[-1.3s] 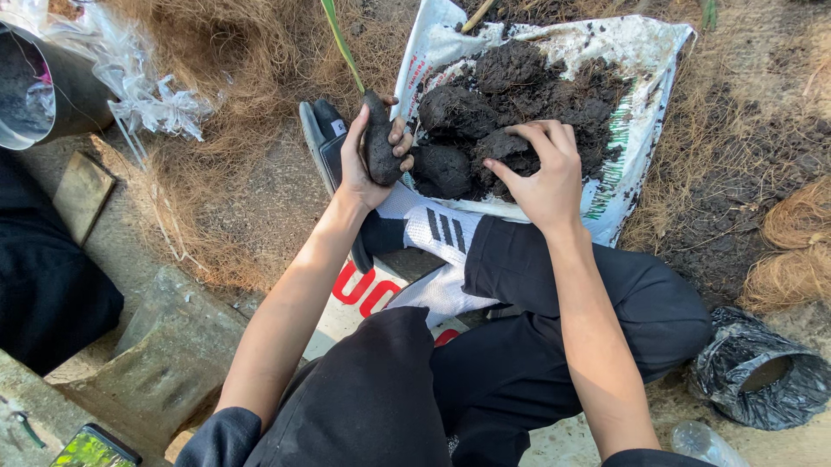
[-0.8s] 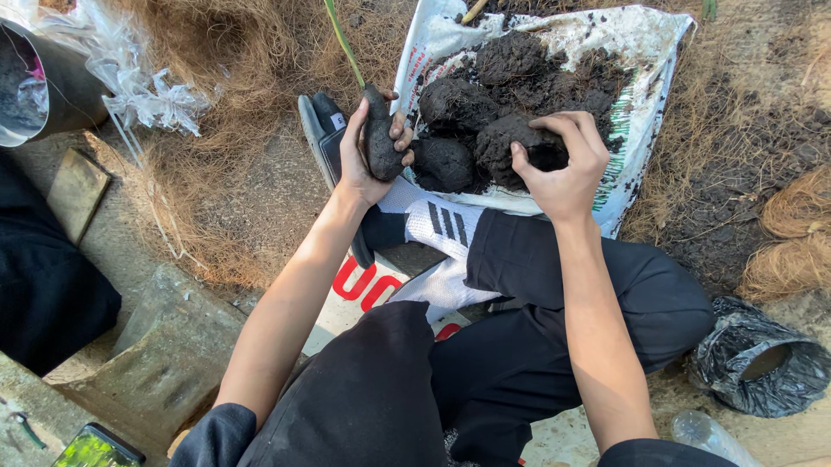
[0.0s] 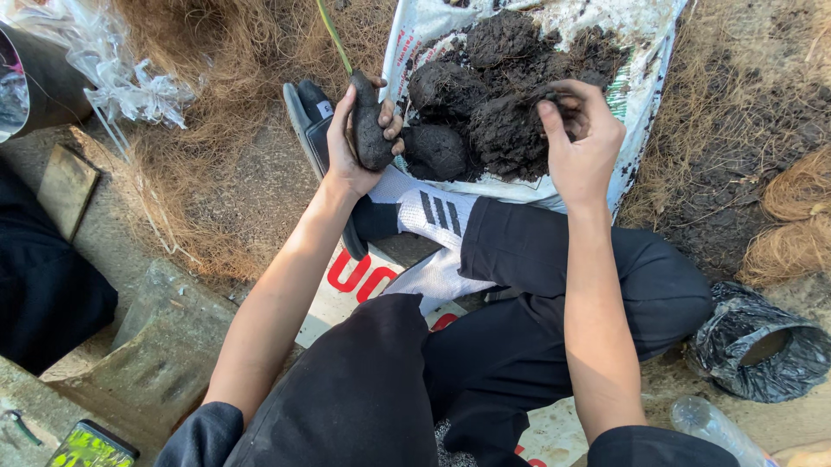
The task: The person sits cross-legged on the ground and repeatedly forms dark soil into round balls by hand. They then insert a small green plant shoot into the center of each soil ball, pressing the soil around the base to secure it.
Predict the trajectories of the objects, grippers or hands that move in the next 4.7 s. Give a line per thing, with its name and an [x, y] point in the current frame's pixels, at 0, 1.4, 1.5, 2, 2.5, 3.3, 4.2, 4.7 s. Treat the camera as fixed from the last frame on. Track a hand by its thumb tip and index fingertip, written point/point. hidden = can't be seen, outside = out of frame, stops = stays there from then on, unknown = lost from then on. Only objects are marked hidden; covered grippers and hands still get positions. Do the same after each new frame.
small lump of dark soil: hidden hidden hidden hidden hidden [544, 118] [544, 111] [523, 119]
right hand: [542, 104]/[555, 89] [497, 136]/[513, 99] [497, 134]/[512, 98] [503, 144]/[519, 102] [508, 149]/[522, 103] [521, 127]/[529, 99] [536, 123]/[539, 91] [500, 125]/[507, 101]

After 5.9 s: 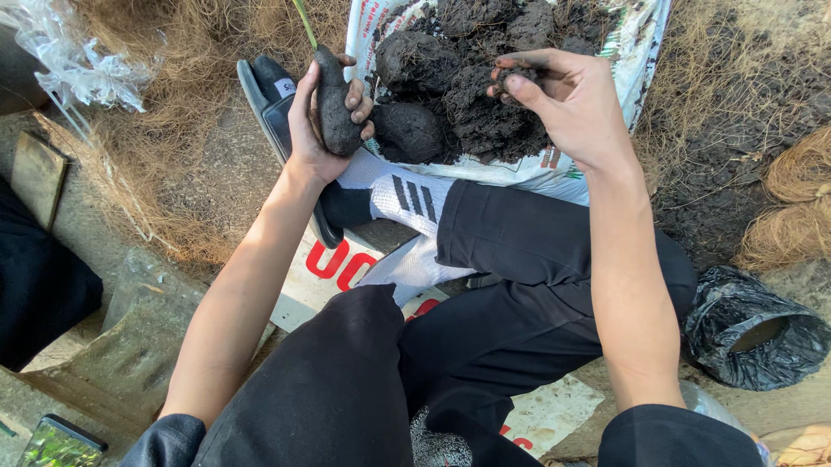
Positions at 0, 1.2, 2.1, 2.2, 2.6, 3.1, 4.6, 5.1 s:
green plant shoot with soil-packed base: [334, 102] [336, 103] [338, 99] [347, 85] [364, 109] [369, 59] [378, 96] [397, 117]
small lump of dark soil: [518, 82] [514, 71] [534, 49] [548, 48] [601, 97] [604, 67] [604, 72] [608, 75]
left hand: [312, 65]/[349, 64] [313, 65]/[352, 64] [329, 74]/[342, 64] [320, 76]/[341, 60] [339, 88]/[371, 64] [325, 50]/[362, 46] [344, 34]/[406, 14] [387, 66]/[432, 38]
right hand: [510, 83]/[504, 61] [513, 78]/[503, 44] [525, 57]/[526, 23] [538, 54]/[542, 23] [592, 98]/[604, 76] [598, 70]/[615, 44] [596, 72]/[607, 44] [594, 77]/[605, 47]

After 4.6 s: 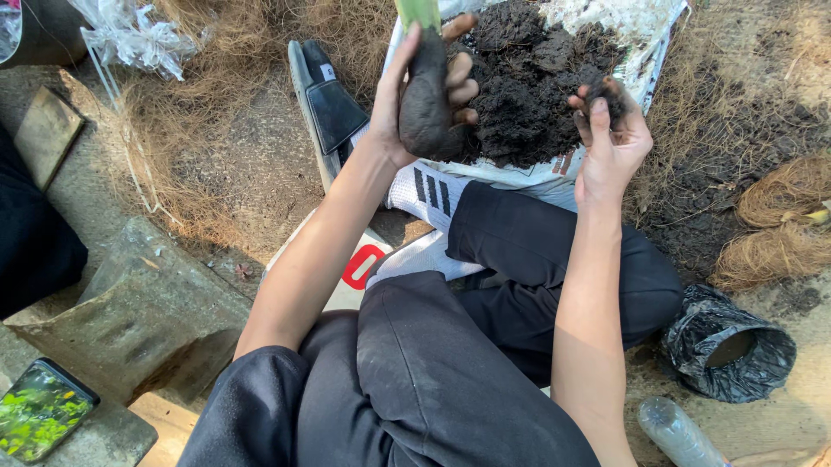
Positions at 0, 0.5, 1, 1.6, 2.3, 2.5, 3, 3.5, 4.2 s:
green plant shoot with soil-packed base: [426, 91] [443, 110] [447, 101] [448, 111] [456, 93] [442, 78] [416, 80] [427, 79] [441, 81]
left hand: [413, 34]/[461, 29] [447, 65]/[482, 50] [451, 62]/[463, 46] [460, 75]/[470, 65] [453, 74]/[473, 58] [411, 55]/[452, 41] [402, 52]/[435, 35] [400, 43]/[444, 37] [401, 53]/[449, 50]
right hand: [598, 101]/[606, 82] [597, 104]/[605, 84] [604, 100]/[604, 75] [613, 97]/[613, 68] [618, 96]/[624, 81] [629, 96]/[630, 77] [620, 99]/[634, 78] [613, 100]/[627, 80] [614, 99]/[624, 81]

